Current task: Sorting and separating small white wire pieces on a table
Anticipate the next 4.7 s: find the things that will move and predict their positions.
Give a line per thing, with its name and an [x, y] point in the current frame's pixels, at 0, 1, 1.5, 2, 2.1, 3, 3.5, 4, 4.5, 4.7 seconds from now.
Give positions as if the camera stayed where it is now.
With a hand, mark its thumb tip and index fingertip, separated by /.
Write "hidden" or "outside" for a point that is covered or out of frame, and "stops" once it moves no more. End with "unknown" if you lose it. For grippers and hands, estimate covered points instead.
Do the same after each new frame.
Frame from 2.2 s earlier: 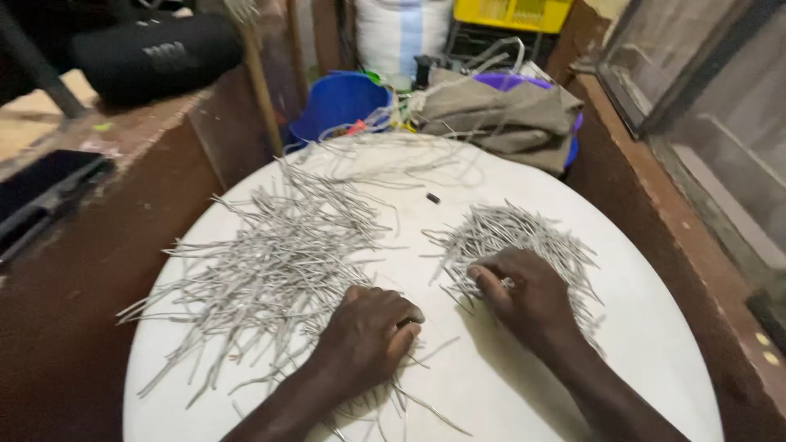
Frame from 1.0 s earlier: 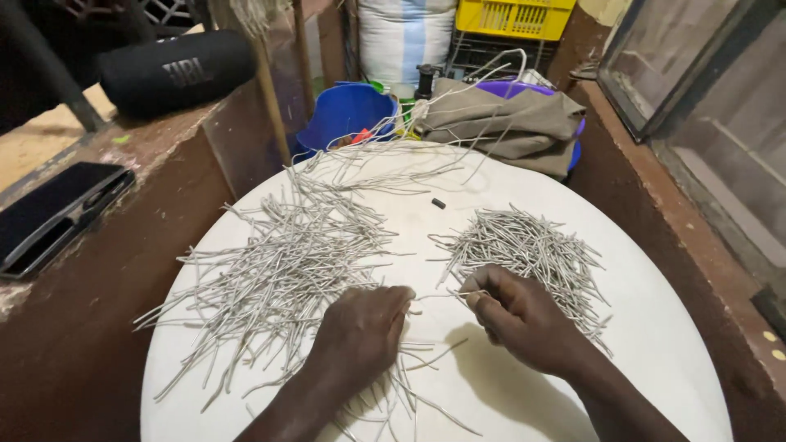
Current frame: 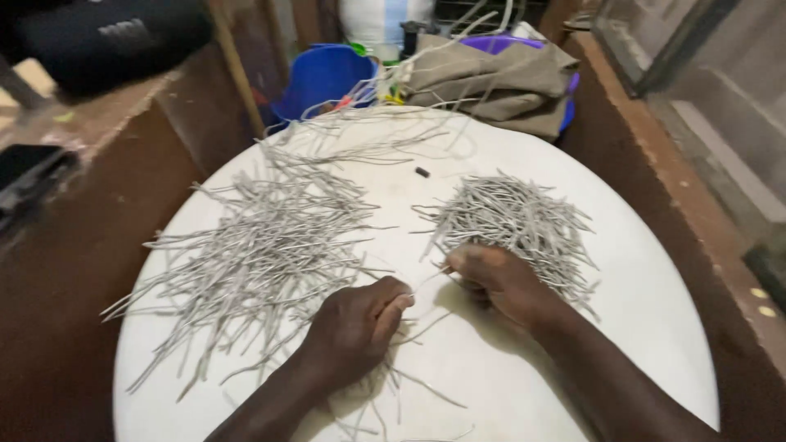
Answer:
short white wire piece: [426, 281] [404, 307] [392, 321] [406, 299] [418, 282] [409, 270] [421, 272] [418, 289] [411, 288] [413, 280]
left hand: [405, 301]/[401, 315] [378, 292]/[378, 294] [373, 306]/[381, 295] [364, 284]/[363, 294] [367, 278]/[373, 277] [382, 279]/[390, 280] [386, 296]/[399, 282] [409, 298]/[417, 289] [400, 297]/[407, 288] [398, 294]/[405, 274]
right hand: [451, 257]/[453, 274] [436, 300]/[421, 306] [404, 322]/[407, 316] [433, 289]/[440, 305] [444, 273]/[422, 273] [446, 290]/[428, 310] [452, 271]/[440, 294] [408, 309]/[413, 341] [407, 309]/[406, 334] [415, 305]/[418, 325]

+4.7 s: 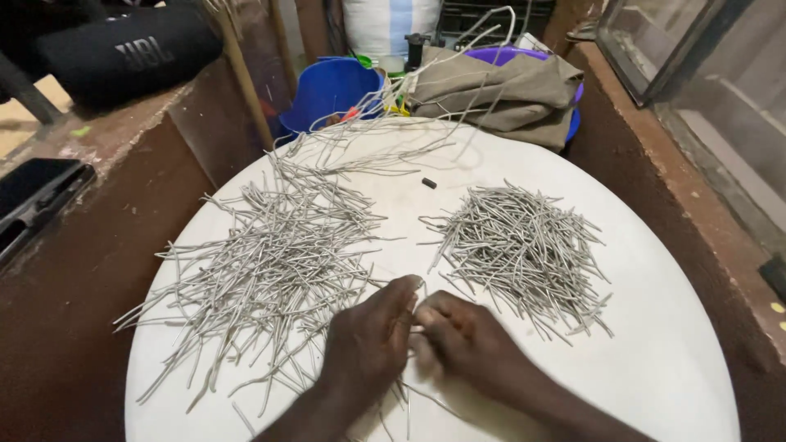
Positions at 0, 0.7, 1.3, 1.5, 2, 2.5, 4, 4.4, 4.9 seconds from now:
short white wire piece: [424, 289] [435, 287] [437, 291] [428, 290] [432, 287] [449, 278] hidden hidden hidden
left hand: [409, 303]/[417, 282] [399, 318]/[415, 291] [407, 321]/[426, 290] [400, 317]/[415, 290] [404, 304]/[415, 295] [419, 320]/[422, 312] [331, 227]/[324, 233] [401, 259]/[398, 258] [427, 278]/[421, 282]
right hand: [427, 314]/[429, 335] [466, 287]/[455, 276] [459, 310]/[455, 281] [445, 308]/[438, 310] [456, 296]/[443, 288] [468, 287]/[452, 277] [483, 243]/[495, 240] [478, 268]/[468, 259] [469, 274]/[463, 266]

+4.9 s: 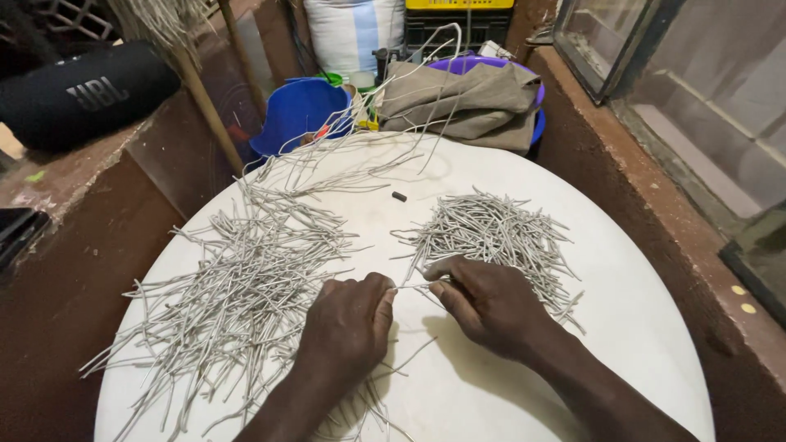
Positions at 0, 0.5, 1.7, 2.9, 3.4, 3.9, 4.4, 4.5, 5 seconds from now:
short white wire piece: [414, 286] [386, 292] [407, 284] [405, 292] [394, 301] [397, 294] [383, 302] [395, 287] [418, 291]
left hand: [393, 295]/[389, 300] [375, 281]/[376, 289] [377, 292]/[374, 294] [383, 292]/[384, 294] [377, 294]/[378, 296] [379, 289]/[382, 289] [369, 287]/[372, 295] [363, 291]/[356, 292] [396, 301]/[399, 290]
right hand: [434, 287]/[429, 279] [398, 306]/[393, 327] [442, 284]/[431, 301] [428, 327]/[433, 335] [417, 350]/[420, 348] [421, 339]/[416, 343] [394, 324]/[403, 357] [441, 290]/[433, 313] [436, 298]/[447, 321]

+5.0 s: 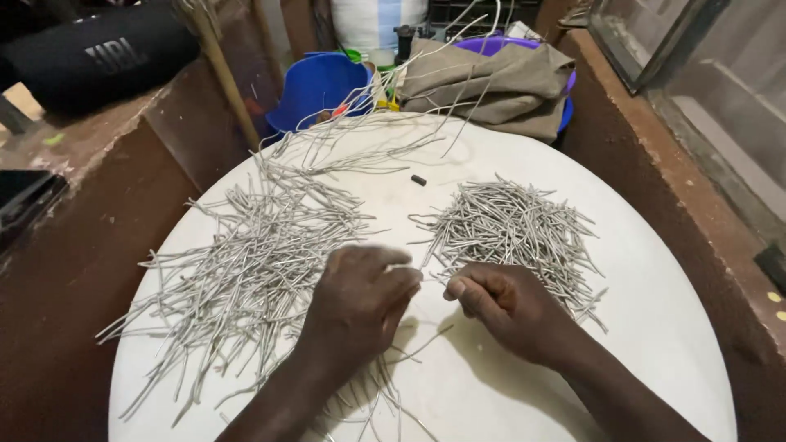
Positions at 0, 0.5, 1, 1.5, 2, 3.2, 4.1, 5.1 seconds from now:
left hand: [412, 287]/[416, 277] [406, 287]/[404, 295] [412, 281]/[416, 281] [416, 285]/[424, 284] [425, 293]/[432, 293] [424, 297]/[428, 295] [413, 278]/[429, 265] [289, 236]/[287, 226]
right hand: [453, 286]/[462, 311] [451, 282]/[435, 310] [425, 298]/[419, 337] [427, 295]/[423, 333] [439, 294]/[428, 327] [440, 274]/[441, 310] [439, 276]/[436, 319] [511, 218]/[510, 225]

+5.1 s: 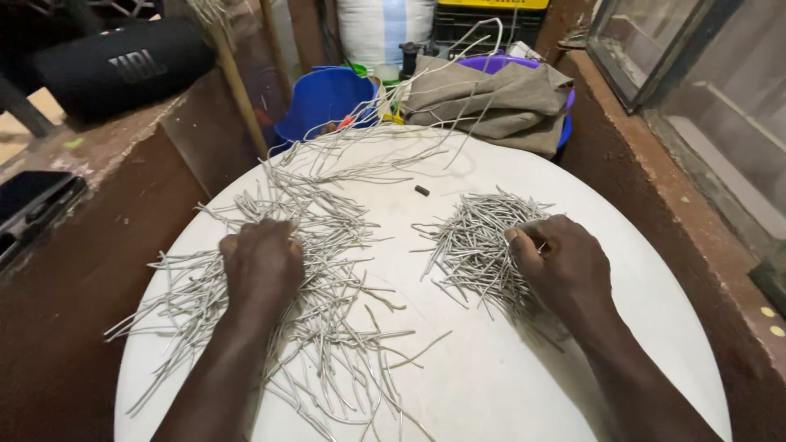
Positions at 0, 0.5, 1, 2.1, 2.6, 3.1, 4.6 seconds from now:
short white wire piece: hidden hidden hidden [444, 307] [495, 402] [456, 326] [447, 319]
left hand: [298, 241]/[296, 231] [296, 239]/[300, 240] [332, 248]/[336, 245] [428, 312]/[414, 324] [467, 419]/[453, 424] [432, 344]/[422, 350] [430, 329]/[421, 327]
right hand: [515, 229]/[513, 236] [459, 268]/[470, 283] [472, 260]/[467, 254] [467, 307]/[466, 318] [510, 383]/[497, 391] [474, 325]/[495, 332] [465, 315]/[488, 343]

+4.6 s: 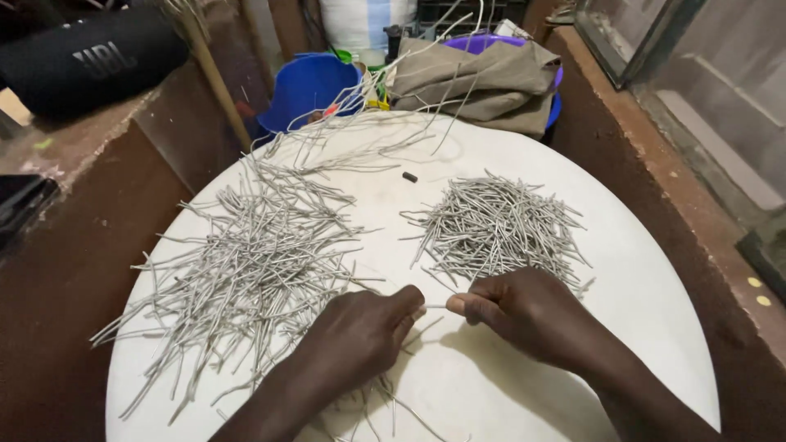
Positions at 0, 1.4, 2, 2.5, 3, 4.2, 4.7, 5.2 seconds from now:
short white wire piece: [435, 307] [430, 295] [430, 293] [413, 284] [425, 292] [422, 284] [426, 295] [420, 291]
left hand: [417, 318]/[409, 316] [409, 311]/[421, 293] [415, 304]/[428, 284] [361, 265]/[375, 257] [406, 298]/[401, 305] [403, 284]/[423, 300] [413, 300]/[408, 310] [409, 296]/[409, 298]
right hand: [452, 302]/[476, 329] [444, 292]/[449, 308] [445, 285]/[447, 315] [448, 296]/[426, 284] [445, 295]/[443, 296] [434, 274]/[446, 323] [439, 284]/[477, 315] [424, 285]/[451, 329]

